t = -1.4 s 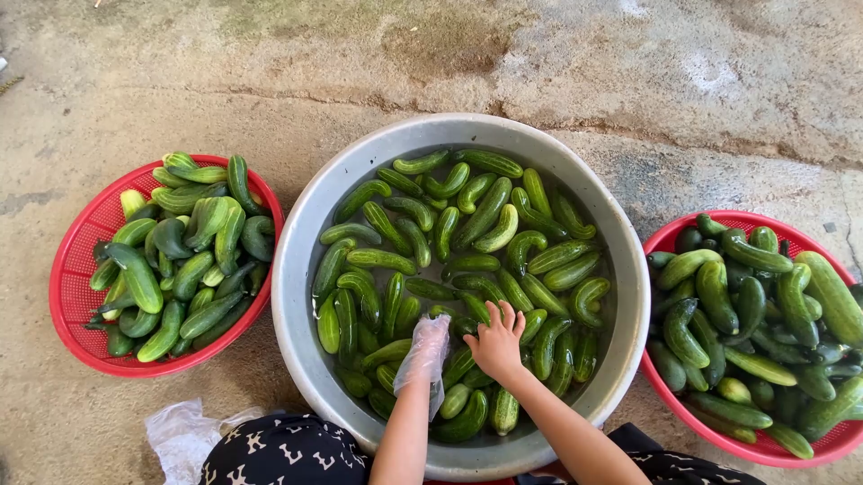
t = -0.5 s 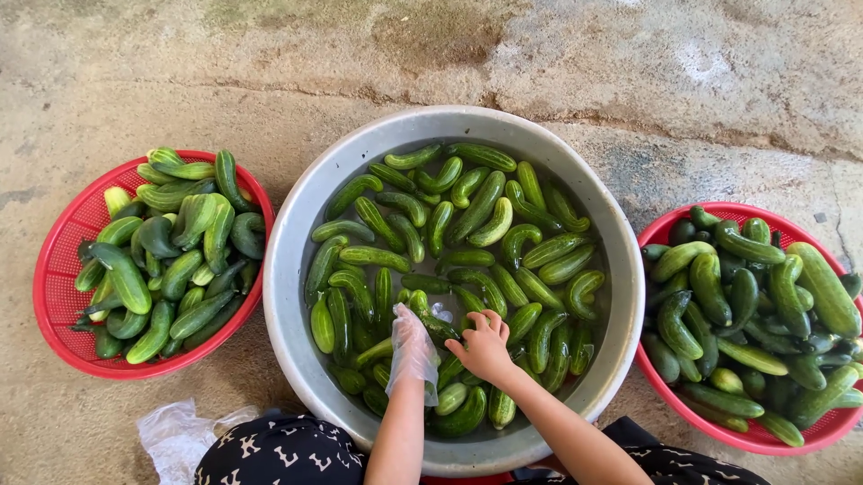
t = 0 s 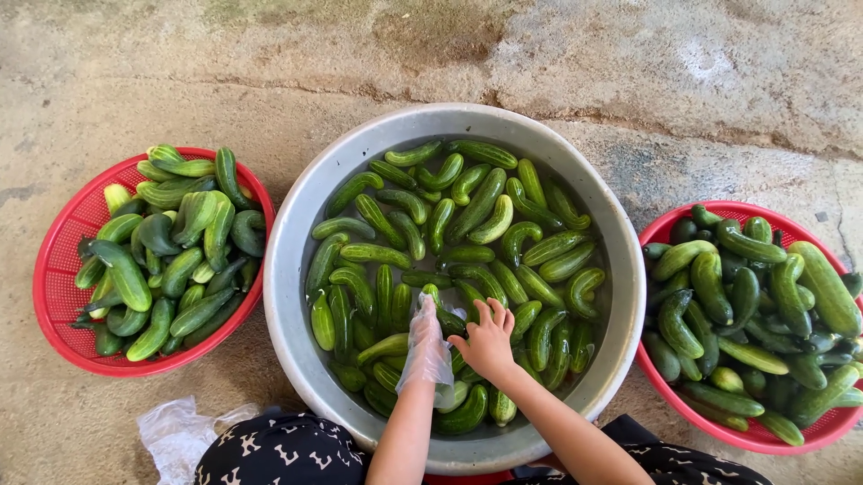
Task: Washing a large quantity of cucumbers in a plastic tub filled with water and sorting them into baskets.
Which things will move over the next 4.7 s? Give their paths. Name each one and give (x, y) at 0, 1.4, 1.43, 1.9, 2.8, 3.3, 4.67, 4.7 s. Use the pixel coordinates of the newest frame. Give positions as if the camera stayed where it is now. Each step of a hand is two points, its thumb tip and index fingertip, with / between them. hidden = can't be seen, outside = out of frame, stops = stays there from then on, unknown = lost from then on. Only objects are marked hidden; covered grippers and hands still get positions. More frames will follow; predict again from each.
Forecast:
left hand: (435, 300)/(428, 304) (409, 287)/(421, 292) (411, 285)/(423, 291) (442, 292)/(441, 307) (408, 282)/(421, 292) (436, 282)/(424, 284) (442, 277)/(420, 272) (442, 276)/(419, 270)
right hand: (448, 337)/(470, 335) (452, 330)/(468, 320) (452, 330)/(469, 320) (450, 334)/(470, 321) (451, 335)/(467, 335) (455, 340)/(473, 323) (444, 328)/(462, 308) (444, 328)/(463, 308)

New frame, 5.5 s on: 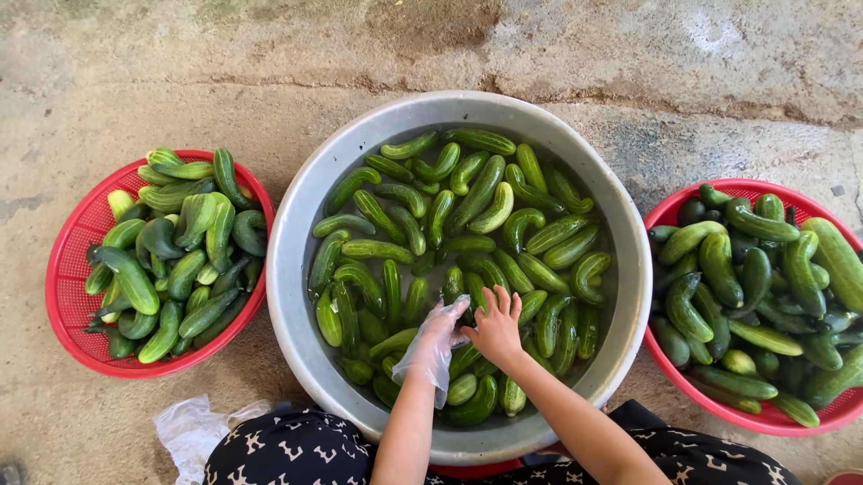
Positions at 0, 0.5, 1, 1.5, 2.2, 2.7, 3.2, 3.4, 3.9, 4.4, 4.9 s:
curved dark green cucumber: (461, 302) (458, 309) (444, 309) (446, 315) (460, 305) (451, 311) (450, 312) (449, 313) (450, 321) (448, 326) (443, 308)
left hand: (467, 295)/(446, 303) (457, 289)/(456, 298) (409, 285)/(434, 289) (417, 296)/(431, 307) (453, 287)/(451, 295) (461, 296)/(461, 310) (447, 302)/(451, 317) (443, 297)/(444, 310) (444, 303)/(434, 311) (442, 300)/(427, 299) (449, 295)/(441, 309)
right hand: (462, 330)/(480, 312) (457, 329)/(476, 319) (449, 320)/(468, 309) (454, 333)/(477, 319) (457, 335)/(481, 326) (456, 334)/(473, 315) (451, 334)/(470, 318) (452, 336)/(470, 320) (462, 346)/(476, 336) (462, 354)/(478, 346) (447, 337)/(462, 323)

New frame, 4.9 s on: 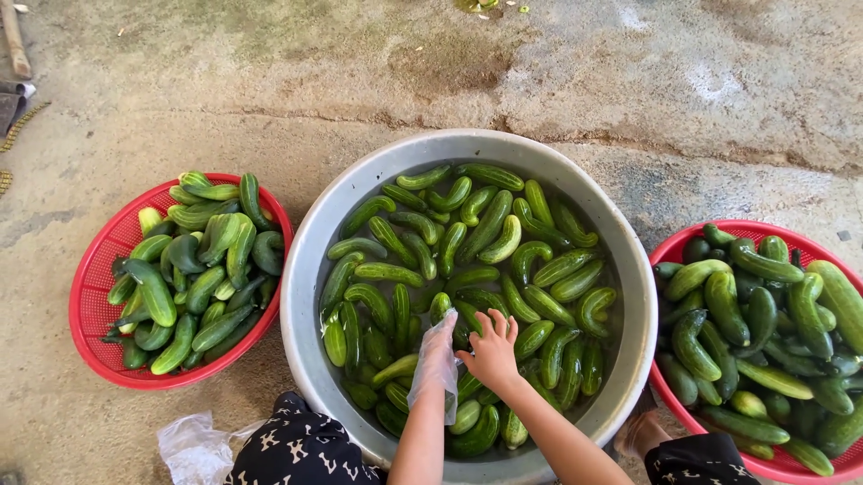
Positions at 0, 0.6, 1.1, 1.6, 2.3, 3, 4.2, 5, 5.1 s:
left hand: (462, 310)/(453, 325) (458, 312)/(450, 324) (436, 299)/(433, 319) (435, 304)/(432, 293) (444, 296)/(442, 307) (445, 331)/(443, 319) (447, 314)/(455, 315) stops
right hand: (458, 353)/(473, 340) (466, 353)/(479, 343) (459, 357)/(481, 350) (471, 346)/(489, 332) (463, 326)/(481, 321) (458, 329)/(474, 321) (456, 344)/(479, 346) (460, 345)/(475, 339) (459, 344)/(476, 339)

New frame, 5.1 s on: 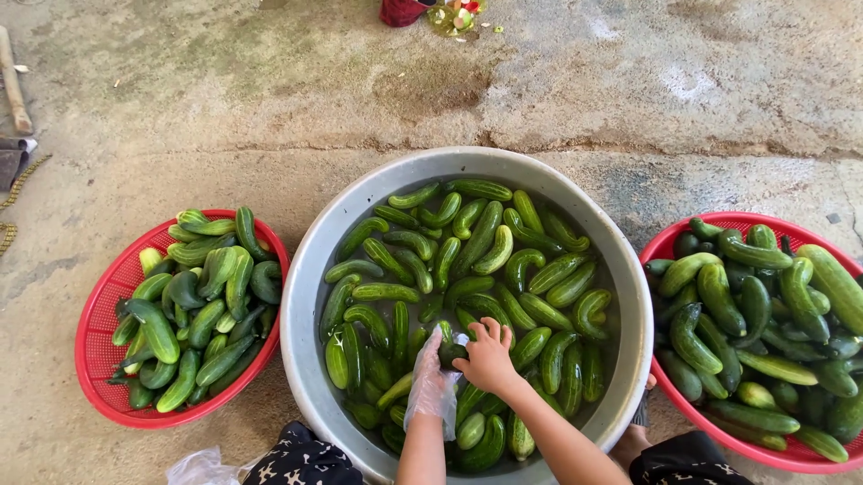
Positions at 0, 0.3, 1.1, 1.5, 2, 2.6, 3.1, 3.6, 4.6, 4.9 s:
curved dark green cucumber: (450, 350) (453, 351) (454, 359) (451, 367) (443, 353) (456, 341) (465, 357) (471, 341) (468, 350) (460, 342)
left hand: (435, 331)/(444, 330) (423, 331)/(438, 331) (433, 327)/(432, 329) (419, 361)/(434, 359) (418, 338)/(437, 335) (447, 337)/(450, 344) (465, 365)/(467, 356) (472, 349)/(460, 340) (454, 333)/(448, 335) (439, 330)/(428, 334)
right hand: (457, 363)/(473, 355) (458, 357)/(476, 346) (462, 377)/(474, 354) (464, 386)/(473, 358) (450, 376)/(467, 354) (466, 356)/(475, 327) (479, 360)/(490, 330) (482, 353)/(493, 332) (483, 356)/(496, 337) (474, 358)/(493, 347)

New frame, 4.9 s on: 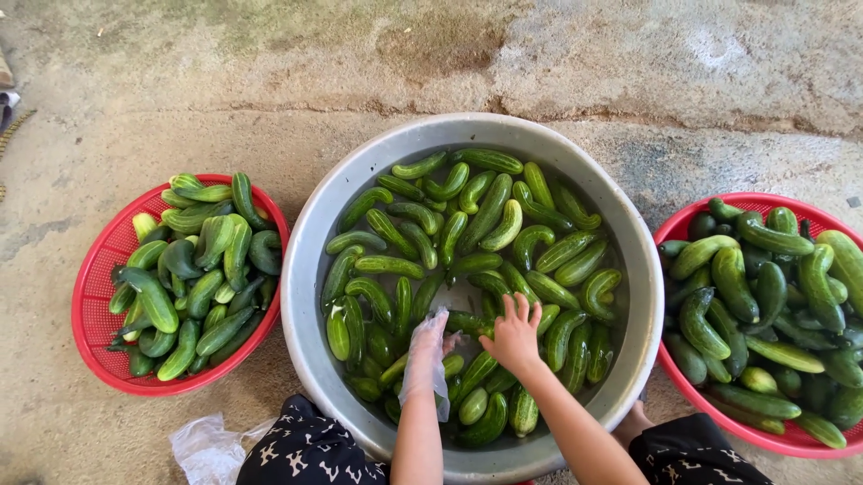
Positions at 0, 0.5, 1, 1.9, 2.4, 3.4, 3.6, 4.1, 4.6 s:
curved dark green cucumber: (468, 323) (458, 338) (463, 343) (462, 335) (462, 329) (459, 331) (460, 330) (465, 335) (456, 331)
left hand: (447, 311)/(434, 314) (434, 319)/(437, 310) (443, 349)/(435, 313) (445, 305)/(448, 308) (452, 309)/(455, 314) (445, 317)/(441, 323) (450, 345)/(437, 327) (448, 315)/(451, 331) (436, 328)/(432, 313)
right hand: (482, 340)/(502, 330) (469, 338)/(497, 340) (475, 347)/(497, 338) (467, 337)/(490, 332) (465, 351)/(487, 333) (462, 347)/(485, 333) (462, 350)/(485, 334) (465, 353)/(482, 338) (457, 347)/(477, 329)

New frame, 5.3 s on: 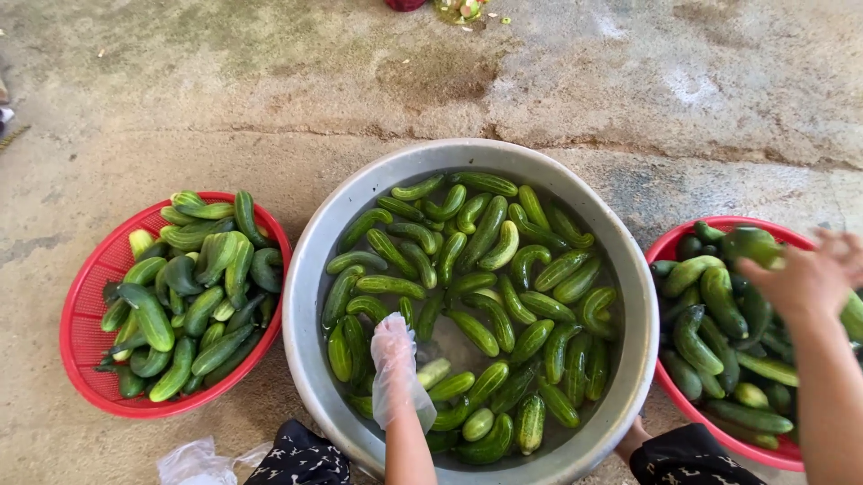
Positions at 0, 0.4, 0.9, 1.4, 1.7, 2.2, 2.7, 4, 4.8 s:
curved dark green cucumber: (752, 247) (837, 301) (832, 293) (814, 321) stops
short green cucumber: hidden hidden hidden hidden hidden (481, 368) (434, 361) (443, 363) (451, 362)
left hand: (394, 318)/(406, 323) (388, 320)/(388, 324) (441, 335)/(425, 325) (488, 367)/(466, 377) (499, 401)/(475, 389) (478, 375)/(464, 365) (424, 340)/(420, 339) (427, 336)/(417, 341) (458, 343)/(438, 337)
right hand: (736, 264)/(771, 250) (815, 332)/(838, 317) (771, 328)/(786, 303) (714, 304)/(727, 285) (655, 308)/(659, 285) (506, 346)/(500, 325) (441, 385)/(456, 364) (455, 378)/(468, 363) (451, 377)/(468, 370)

